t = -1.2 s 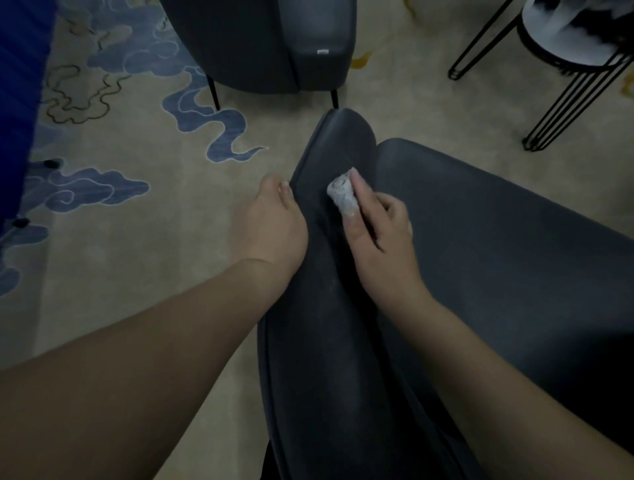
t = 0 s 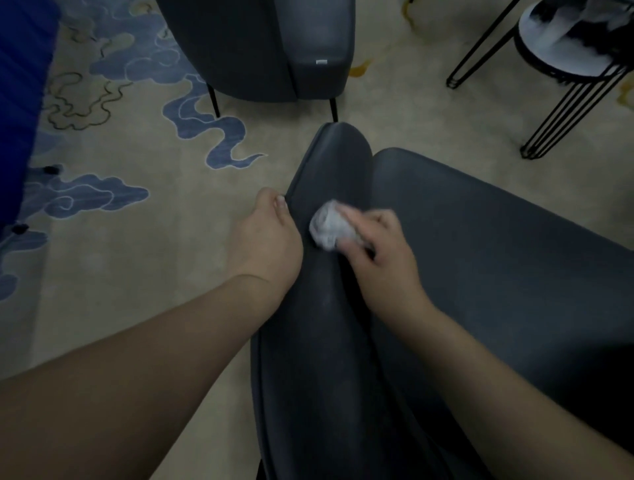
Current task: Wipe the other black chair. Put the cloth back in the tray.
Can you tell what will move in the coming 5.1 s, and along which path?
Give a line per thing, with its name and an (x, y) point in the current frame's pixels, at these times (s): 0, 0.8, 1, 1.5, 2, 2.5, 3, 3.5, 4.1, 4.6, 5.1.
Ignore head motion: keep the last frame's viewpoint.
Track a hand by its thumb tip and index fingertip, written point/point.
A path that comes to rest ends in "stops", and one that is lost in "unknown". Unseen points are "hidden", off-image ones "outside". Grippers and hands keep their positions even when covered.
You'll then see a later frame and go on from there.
light gray cloth: (330, 227) (324, 214) (317, 318) (317, 345) (308, 416) (330, 403) (252, 210) (236, 108) outside outside outside
left hand: (275, 194)/(283, 206) (274, 194)/(279, 209) (280, 196)/(283, 205) (254, 295)/(258, 259) (249, 298)/(262, 263) (192, 368)/(207, 318) (14, 235)/(60, 195) (1, 88)/(51, 66) outside outside outside
right hand: (340, 235)/(337, 197) (331, 225)/(326, 189) (328, 324)/(310, 290) (332, 348)/(316, 311) (326, 415)/(296, 384) (345, 424)/(331, 364) (254, 213)/(283, 173) (225, 102)/(268, 85) outside outside outside

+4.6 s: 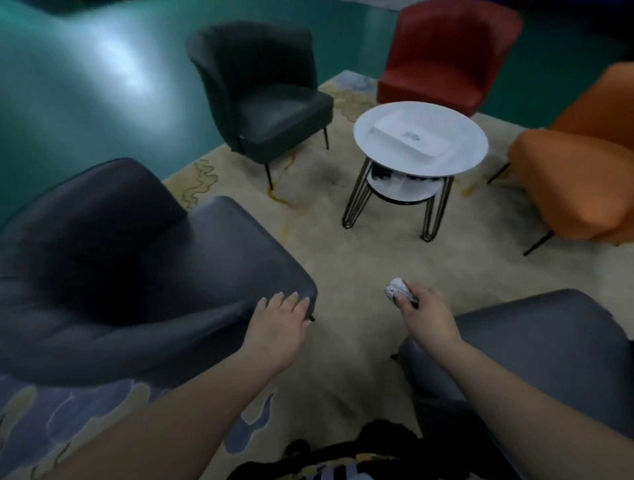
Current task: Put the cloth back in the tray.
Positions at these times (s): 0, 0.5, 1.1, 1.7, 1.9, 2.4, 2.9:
light gray cloth: (398, 291) (440, 226) (438, 150) (440, 113) (438, 109) (427, 126) (412, 133)
left hand: (307, 317)/(306, 293) (356, 227)/(355, 215) (377, 144)/(374, 140) (391, 110)/(392, 105) (390, 110)/(391, 105) (395, 128)/(402, 118) (394, 140)/(406, 126)
right hand: (398, 294)/(402, 279) (440, 225)/(445, 221) (438, 147)/(437, 147) (439, 108)/(438, 108) (437, 103)/(440, 99) (427, 119)/(433, 121) (412, 129)/(422, 131)

